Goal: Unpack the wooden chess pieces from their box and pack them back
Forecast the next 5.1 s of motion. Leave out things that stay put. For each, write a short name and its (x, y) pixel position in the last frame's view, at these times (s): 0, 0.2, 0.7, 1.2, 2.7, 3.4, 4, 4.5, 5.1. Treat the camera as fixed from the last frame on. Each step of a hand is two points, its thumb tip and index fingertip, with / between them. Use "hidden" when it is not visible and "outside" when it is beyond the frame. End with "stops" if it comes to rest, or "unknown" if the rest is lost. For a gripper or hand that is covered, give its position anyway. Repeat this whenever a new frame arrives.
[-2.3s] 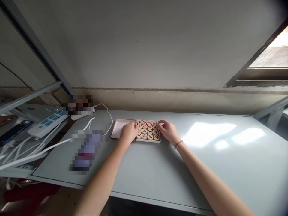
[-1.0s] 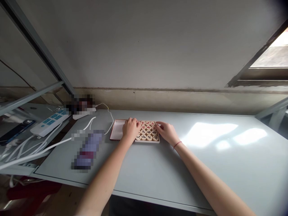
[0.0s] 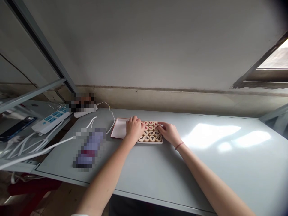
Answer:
round wooden chess piece: hidden hidden hidden hidden (151, 122) (156, 120) (167, 121) stops
left hand: (141, 123)/(140, 124) (141, 124)/(140, 125) (141, 124)/(140, 126) (142, 125)/(142, 126) (153, 123)/(153, 122) (151, 122)/(150, 117) (135, 122)/(136, 119) (138, 123)/(140, 122) (138, 121)/(140, 119)
right hand: (159, 126)/(157, 125) (160, 126)/(157, 125) (160, 126)/(157, 126) (160, 126)/(156, 126) (153, 127)/(152, 121) (155, 127)/(153, 118) (168, 123)/(166, 120) stops

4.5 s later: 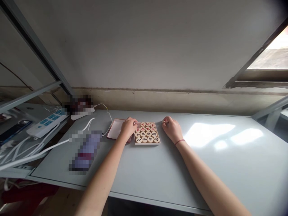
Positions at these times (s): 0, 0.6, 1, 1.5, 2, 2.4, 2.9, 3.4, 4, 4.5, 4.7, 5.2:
round wooden chess piece: hidden hidden hidden hidden hidden hidden hidden (151, 122) (168, 122) (166, 120) stops
round wooden chess piece: hidden hidden hidden hidden hidden hidden hidden (145, 124) (142, 121) (148, 121) (149, 121) (172, 115)
left hand: (135, 124)/(138, 123) (136, 122)/(137, 120) (137, 121)/(139, 122) (136, 120)/(138, 122) (141, 122)/(140, 124) (143, 122)/(141, 126) (144, 123)/(143, 124) (150, 123)/(150, 122) (144, 120)/(147, 116) (149, 123)/(149, 116) (149, 124)/(150, 118) (149, 124)/(151, 118)
right hand: (165, 124)/(164, 122) (165, 123)/(164, 121) (164, 121)/(163, 119) (162, 120)/(161, 118) (162, 119)/(162, 117) (162, 118)/(162, 116) (156, 121)/(156, 121) (151, 125)/(150, 121) (169, 120)/(168, 121) (161, 120)/(160, 118) (149, 125)/(149, 123) (169, 115)/(170, 114)

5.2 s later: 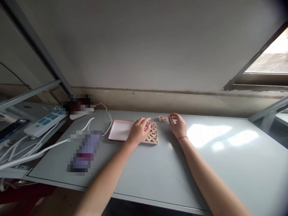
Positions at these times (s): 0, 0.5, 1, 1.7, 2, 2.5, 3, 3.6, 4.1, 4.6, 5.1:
round wooden chess piece: (171, 116) (165, 118) stops
round wooden chess piece: hidden hidden hidden hidden (151, 122) (175, 119) (173, 121) (173, 121) (171, 121) stops
round wooden chess piece: hidden hidden hidden hidden (146, 123) (142, 122) (150, 123) (178, 115) (172, 119) stops
left hand: (148, 125)/(151, 119) (148, 125)/(151, 124) (142, 123)/(145, 124) (148, 123)/(146, 125) (150, 123)/(150, 122) (146, 121)/(147, 118) (151, 126)/(152, 119) (150, 127)/(153, 123) (148, 126)/(151, 126) (146, 123)/(146, 126) (152, 124)/(151, 125)
right hand: (169, 116)/(169, 115) (165, 120)/(165, 118) (166, 119)/(166, 117) (156, 122)/(155, 123) (151, 125)/(151, 120) (174, 119)/(175, 117) (154, 124)/(153, 122) (175, 116)/(175, 115) (172, 122)/(171, 120) (164, 120)/(164, 118) (155, 123)/(154, 123)

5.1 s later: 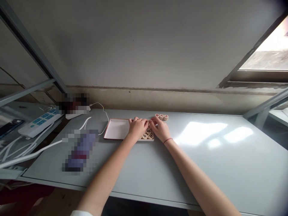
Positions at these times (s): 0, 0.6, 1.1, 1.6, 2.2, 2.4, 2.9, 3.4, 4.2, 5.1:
round wooden chess piece: hidden (149, 119) (172, 114) (170, 119) stops
round wooden chess piece: hidden (143, 121) (136, 119) (136, 118) (146, 121) (160, 116) (172, 117) stops
left hand: (148, 122)/(147, 124) (147, 119)/(148, 120) (139, 117)/(141, 114) (140, 121)/(139, 114) (145, 125)/(149, 118) (146, 125)/(150, 119) (144, 125)/(148, 124) (143, 125)/(147, 124) (134, 121)/(134, 124) (135, 123)/(136, 126)
right hand: (151, 121)/(150, 122) (149, 122)/(148, 118) (169, 116)/(170, 114) (171, 118)/(171, 118) (146, 125)/(146, 122) (160, 117)/(159, 114) (172, 119)/(173, 118) (170, 120)/(171, 117) (151, 121)/(150, 126) (150, 121)/(150, 127)

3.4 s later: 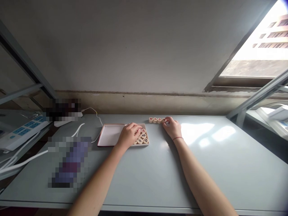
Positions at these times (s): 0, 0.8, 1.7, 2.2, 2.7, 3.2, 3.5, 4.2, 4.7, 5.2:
round wooden chess piece: hidden hidden hidden (140, 124) (153, 125) (152, 125) (152, 125) (152, 125) (152, 125) hidden
round wooden chess piece: hidden hidden hidden (135, 125) (129, 122) (135, 125) (140, 125) (151, 123) stops
left hand: (138, 129)/(142, 129) (129, 126)/(129, 129) (129, 128)/(131, 130) (140, 125)/(140, 124) (133, 124)/(132, 118) (139, 127)/(137, 123) (139, 129)/(142, 123) (133, 127)/(135, 126) (133, 129)/(133, 133) (135, 126)/(134, 127)
right hand: (164, 123)/(164, 120) (145, 125)/(145, 130) (145, 125)/(145, 131) (139, 129)/(139, 125) (153, 125)/(154, 127) (147, 124)/(147, 124) (142, 128)/(141, 125) (152, 126)/(151, 124) (143, 126)/(143, 129) (141, 128)/(142, 125)

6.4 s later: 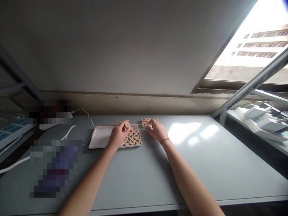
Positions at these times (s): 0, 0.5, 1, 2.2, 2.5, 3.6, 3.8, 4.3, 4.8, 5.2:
round wooden chess piece: (127, 125) (140, 124) (148, 124) stops
round wooden chess piece: hidden hidden hidden hidden hidden (126, 125) (129, 126) (135, 127) (153, 125) (154, 125)
left hand: (130, 128)/(129, 122) (135, 132)/(136, 123) (132, 130)/(134, 126) (131, 132)/(131, 133) (130, 131)/(130, 131) (129, 126)/(128, 122) (131, 129)/(131, 123) (134, 132)/(137, 124) (133, 130)/(136, 128) (132, 130)/(135, 129)
right hand: (149, 127)/(149, 125) (141, 127)/(140, 124) (150, 127)/(150, 125) (135, 129)/(135, 134) (138, 127)/(137, 128) (154, 127)/(155, 127) (146, 125)/(146, 125) (136, 130)/(135, 127) (154, 128)/(155, 127) (154, 127)/(154, 125)

